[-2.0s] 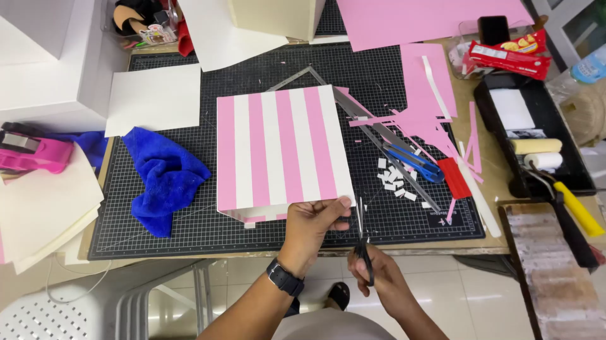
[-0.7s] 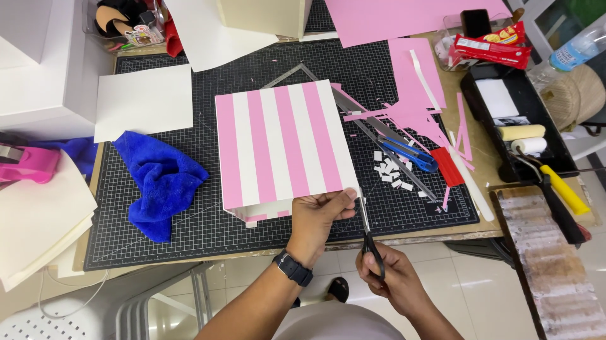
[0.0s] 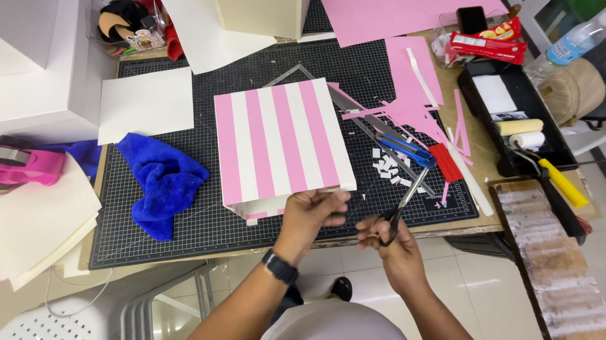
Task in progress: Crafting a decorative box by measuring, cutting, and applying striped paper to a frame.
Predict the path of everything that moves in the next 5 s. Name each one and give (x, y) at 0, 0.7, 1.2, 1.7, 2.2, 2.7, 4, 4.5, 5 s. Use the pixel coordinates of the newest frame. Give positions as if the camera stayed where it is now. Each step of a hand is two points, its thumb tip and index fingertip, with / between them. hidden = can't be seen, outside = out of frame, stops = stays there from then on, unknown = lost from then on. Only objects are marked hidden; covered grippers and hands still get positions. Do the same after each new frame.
black-handled scissors: (400, 208) (409, 219) (371, 231) (360, 229) (361, 230) (361, 231) (385, 174) (396, 167) (381, 156)
left hand: (344, 196)/(348, 191) (345, 178)/(348, 177) (346, 200)/(332, 194) (347, 186)/(349, 187) (347, 187)/(348, 187) (347, 187)/(348, 187) (350, 188)/(345, 186) (346, 184)/(342, 181) (341, 177)/(334, 173)
right hand: (384, 226)/(372, 230) (392, 236)/(384, 244) (364, 252)/(359, 258) (355, 248)/(350, 257) (356, 248)/(354, 260) (360, 250)/(357, 266) (355, 186)/(387, 171) (364, 177)/(392, 161) (351, 167)/(372, 151)

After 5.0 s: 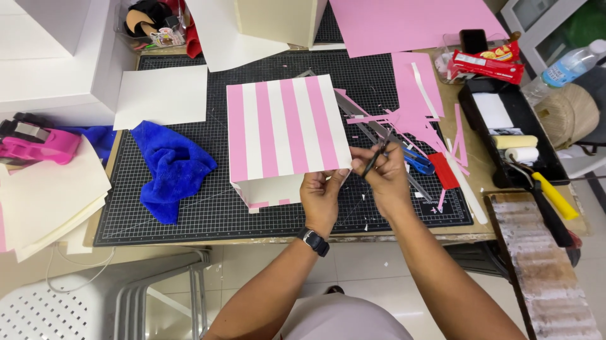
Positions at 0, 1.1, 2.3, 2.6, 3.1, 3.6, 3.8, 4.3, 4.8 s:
pink and white striped box: (288, 142) (286, 141) (318, 168) (319, 166) (317, 160) (315, 160) (313, 164) (301, 105) (306, 116)
black-handled scissors: (382, 151) (387, 204) (394, 177) (396, 182) (393, 177) (394, 179) (394, 182) (405, 163) (377, 199)
left hand: (343, 171)/(337, 167) (326, 157)/(340, 143) (336, 107)/(350, 102) (348, 109)/(360, 95) (357, 100)/(363, 96) (355, 111)/(358, 97) (340, 104)/(341, 102) (336, 123)/(352, 111) (333, 192)/(335, 180)
right hand: (353, 160)/(374, 147) (374, 218)/(390, 221) (389, 200)/(404, 197) (392, 202)/(408, 203) (389, 195)/(405, 188) (394, 195)/(406, 189) (397, 197)/(407, 190) (389, 175)/(398, 176) (362, 212)/(360, 217)

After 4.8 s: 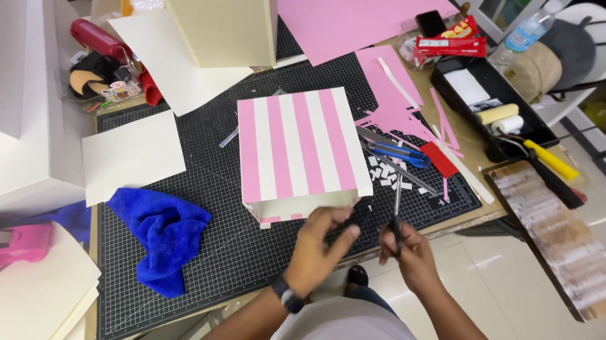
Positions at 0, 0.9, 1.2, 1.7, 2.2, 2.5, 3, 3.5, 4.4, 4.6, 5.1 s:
pink and white striped box: (303, 155) (299, 158) (299, 158) (298, 158) (299, 157) (300, 157) (306, 157) (318, 138) (361, 141) (362, 142) (359, 150)
black-handled scissors: (396, 217) (374, 235) (375, 234) (376, 236) (421, 210) (397, 178) (411, 183) (396, 171) (400, 176) stops
long thin glue brush: (562, 138) (562, 138) (562, 138) (562, 138) (562, 138) (562, 138) (562, 138) (562, 138) outside (529, 67) (505, 81)
left hand: (355, 230)/(352, 215) (365, 191)/(366, 191) (364, 191)/(366, 191) (364, 193)/(365, 191) (365, 193)/(362, 189) (367, 193)/(363, 188) (360, 240)/(362, 219) (331, 132)/(361, 116) (379, 99)/(381, 95) (381, 95)/(382, 93) (374, 95)/(374, 98)
right hand: (385, 236)/(383, 240) (369, 252)/(364, 260) (369, 253)/(369, 263) (371, 253)/(370, 269) (394, 213)/(399, 210) (378, 191)/(409, 185) (401, 195)/(420, 193) (401, 185)/(402, 183) outside (522, 63)/(520, 75) (500, 73)/(504, 84)

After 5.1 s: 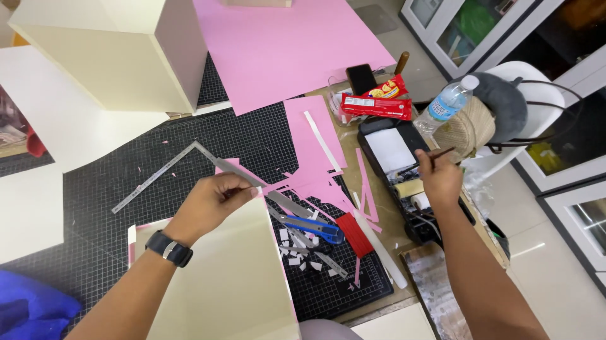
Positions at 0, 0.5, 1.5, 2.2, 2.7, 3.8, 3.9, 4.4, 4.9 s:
pink and white striped box: (216, 274) (214, 289) stops
long thin glue brush: (423, 161) (455, 158) (299, 229) (285, 230) (289, 226) (498, 227) (496, 225) (487, 224) (485, 227)
left hand: (252, 194)/(254, 196) (246, 187)/(252, 194) (242, 179)/(250, 196) (240, 176)/(248, 194) (238, 176)/(248, 194) (239, 203)/(257, 190) (251, 207)/(258, 187) (256, 199)/(253, 198) (253, 197)/(276, 168)
right hand: (418, 152)/(424, 164) (427, 149)/(422, 165) (283, 208)/(280, 213) (275, 210)/(274, 214) (292, 202)/(288, 206) (487, 210)/(475, 224) (485, 209)/(475, 223) (475, 206)/(473, 223) (478, 207)/(474, 224)

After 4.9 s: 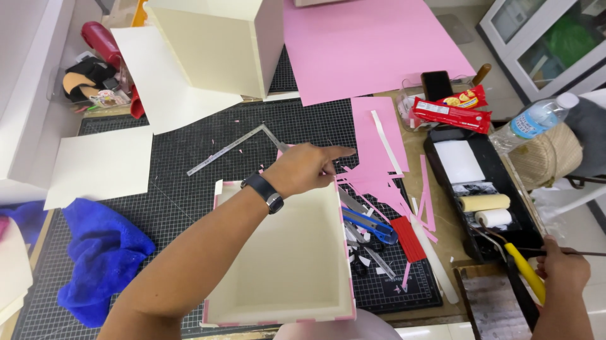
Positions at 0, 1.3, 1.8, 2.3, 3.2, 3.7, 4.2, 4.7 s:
blue cloth: (100, 259) (100, 259) (110, 252) (108, 244) (116, 249) stops
white bone folder: (434, 260) (434, 260) (434, 260) (428, 252) (419, 238) (408, 197) (336, 185) (330, 183)
left hand: (328, 176)/(354, 153) (291, 194)/(303, 133) (104, 299)/(93, 282) (79, 271)/(77, 284) (88, 250)/(72, 233) (273, 219)/(276, 187) (321, 185)/(312, 179) (319, 191)/(296, 130)

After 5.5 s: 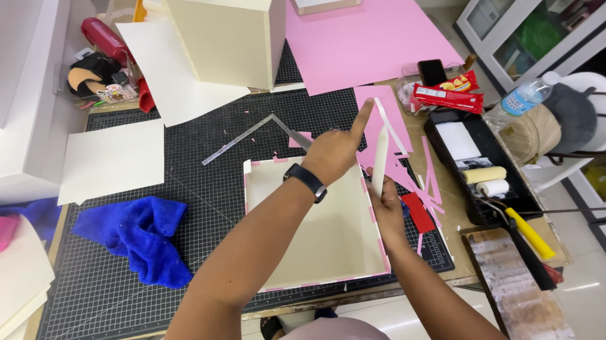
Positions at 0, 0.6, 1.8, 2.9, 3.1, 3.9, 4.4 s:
pink and white striped box: (314, 223) (313, 219) (284, 245) (226, 204) (227, 202) (225, 203) (222, 208)
white bone folder: (380, 162) (388, 121) (294, 179) (276, 292) (269, 292) (269, 285) (269, 280)
left hand: (348, 149)/(370, 103) (322, 183)/(328, 118) (204, 313)/(181, 286) (275, 243)/(292, 197) (276, 240)/(291, 197) (274, 242)/(294, 197) (292, 241)/(292, 190)
right hand: (368, 185)/(369, 172) (367, 151)/(370, 140) (311, 191)/(329, 190) (289, 309)/(281, 287) (282, 310)/(272, 291) (283, 300)/(277, 292) (287, 297)/(280, 286)

